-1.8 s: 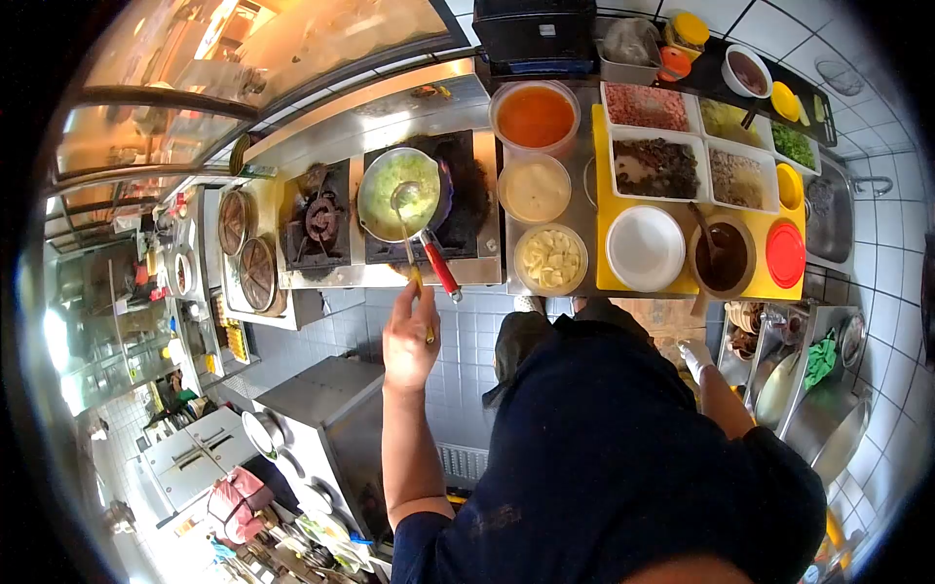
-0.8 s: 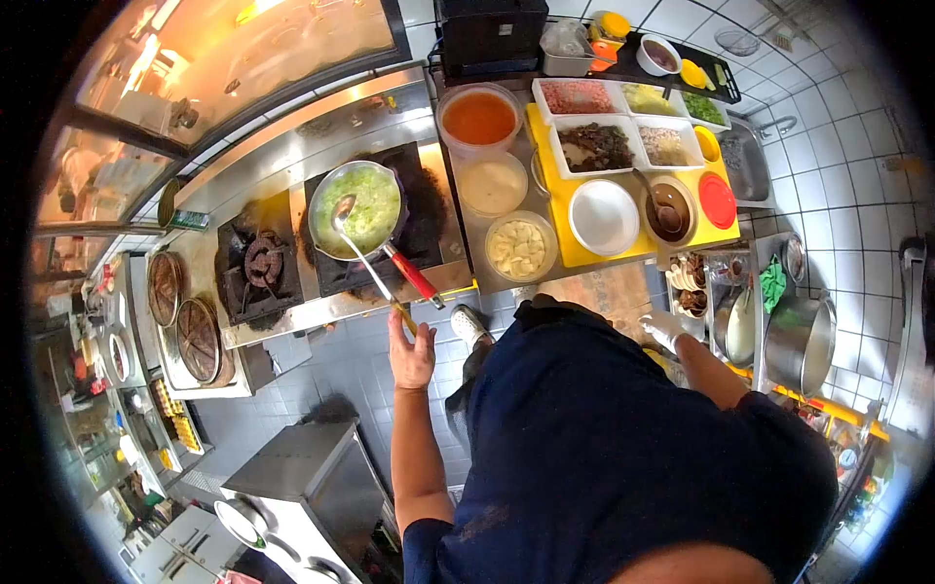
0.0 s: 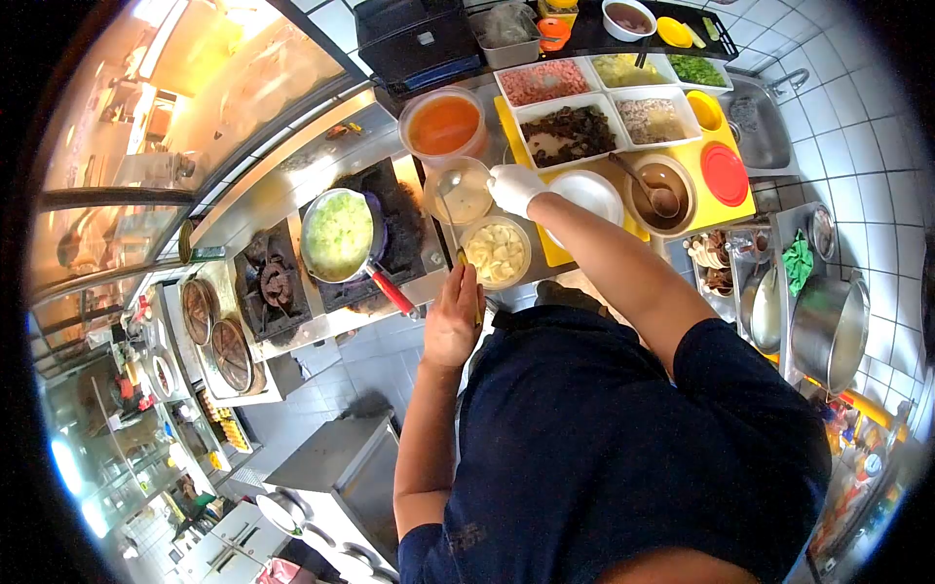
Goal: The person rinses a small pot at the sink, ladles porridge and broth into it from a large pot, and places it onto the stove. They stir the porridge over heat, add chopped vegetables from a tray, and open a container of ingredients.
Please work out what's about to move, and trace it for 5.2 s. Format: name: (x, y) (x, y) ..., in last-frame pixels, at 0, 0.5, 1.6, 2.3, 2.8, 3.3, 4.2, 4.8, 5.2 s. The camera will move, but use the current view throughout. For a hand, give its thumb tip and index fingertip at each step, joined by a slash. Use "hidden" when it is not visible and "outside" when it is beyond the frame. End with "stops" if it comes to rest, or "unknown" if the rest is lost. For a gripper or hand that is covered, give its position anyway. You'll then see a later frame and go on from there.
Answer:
metal ladle with yellow handle: (456, 241) (469, 237) (473, 228) (464, 238) (472, 232) (449, 243) (346, 283) (330, 285) (321, 289)
left hand: (479, 291)/(470, 266) (492, 291)/(483, 268) (491, 278)/(484, 253) (458, 279)/(457, 263) (491, 277)/(481, 254) (431, 282)/(434, 268) (381, 334)/(369, 314) (368, 334)/(358, 313) (362, 346)/(353, 327)
right hand: (491, 180)/(497, 185) (489, 183)/(488, 189) (490, 184)/(484, 186) (488, 184)/(483, 183) (487, 184)/(483, 185) (488, 183)/(481, 185) (529, 249)/(522, 230) (553, 274)/(548, 256) (575, 282)/(575, 266)

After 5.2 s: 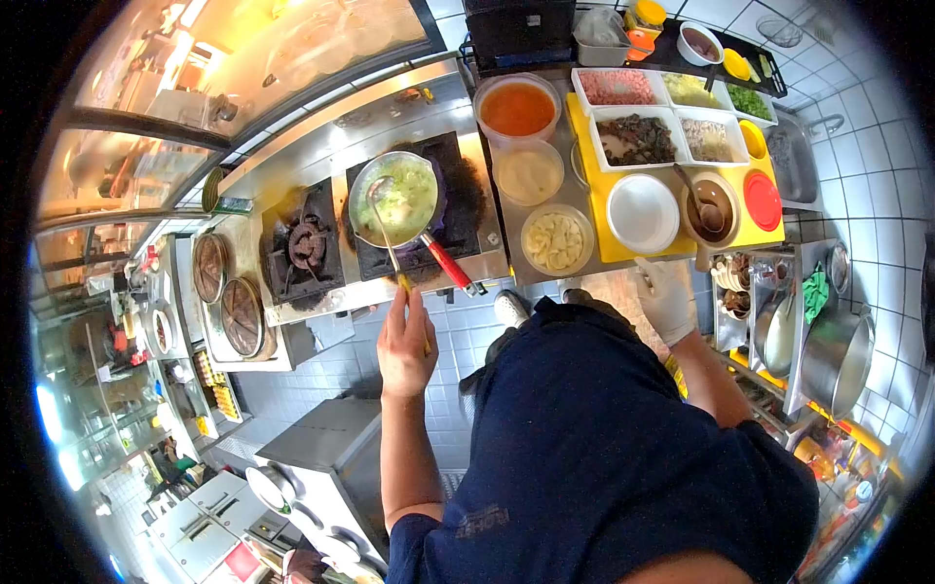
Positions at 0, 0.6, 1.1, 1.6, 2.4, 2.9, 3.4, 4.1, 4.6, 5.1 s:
metal ladle with yellow handle: (389, 245) (394, 245) (389, 244) (381, 238) (388, 251) (391, 238) (387, 229) (373, 248) (394, 250) (424, 228)
left hand: (425, 312)/(420, 290) (401, 289)/(399, 276) (380, 283)/(380, 273) (381, 257)/(374, 261) (376, 258)/(371, 272) (383, 257)/(376, 267) (383, 250)/(375, 259) (370, 257)/(364, 272) (381, 259)/(370, 277) (460, 284)/(452, 274)
right hand: (638, 277)/(639, 262) (647, 276)/(646, 260) (649, 274)/(645, 260) (655, 270)/(652, 256) (659, 264)/(655, 249) (664, 262)/(660, 250) (664, 260)/(661, 250) (670, 256)/(667, 243) (667, 249)/(665, 236) (661, 254)/(657, 243)

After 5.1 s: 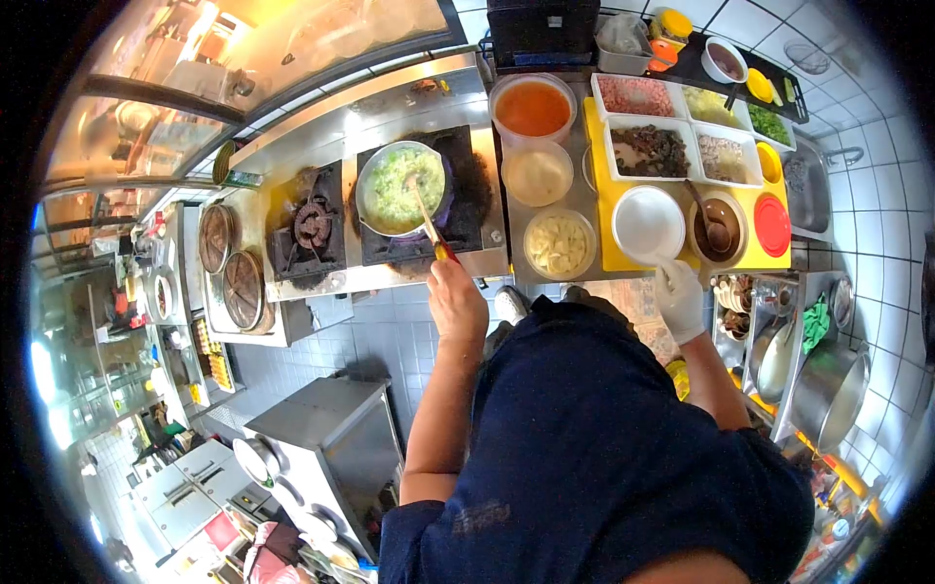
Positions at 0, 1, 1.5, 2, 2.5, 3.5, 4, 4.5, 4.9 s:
rectangular metal container with a bag of brown seasoning: (622, 44) (622, 44) (623, 43) (627, 52) (634, 92) (552, 254) (536, 260) (542, 253) (530, 228)
metal spoon: hidden hidden hidden hidden hidden (515, 288) (491, 288) (497, 257) (506, 244)
left hand: (457, 280)/(451, 269) (513, 247)/(485, 219) (606, 54)/(611, 59) (616, 60)/(617, 62) (607, 107)/(609, 107) (500, 225)/(519, 228) (493, 224)/(508, 228) (472, 230)/(486, 206) (507, 254)/(508, 239)
right hand: (661, 270)/(659, 258) (691, 271)/(690, 256) (736, 299)/(739, 285) (738, 294)/(743, 278) (743, 240)/(749, 222) (605, 256)/(570, 196) (572, 233)/(569, 184) (567, 226)/(548, 218) (557, 207)/(544, 196)

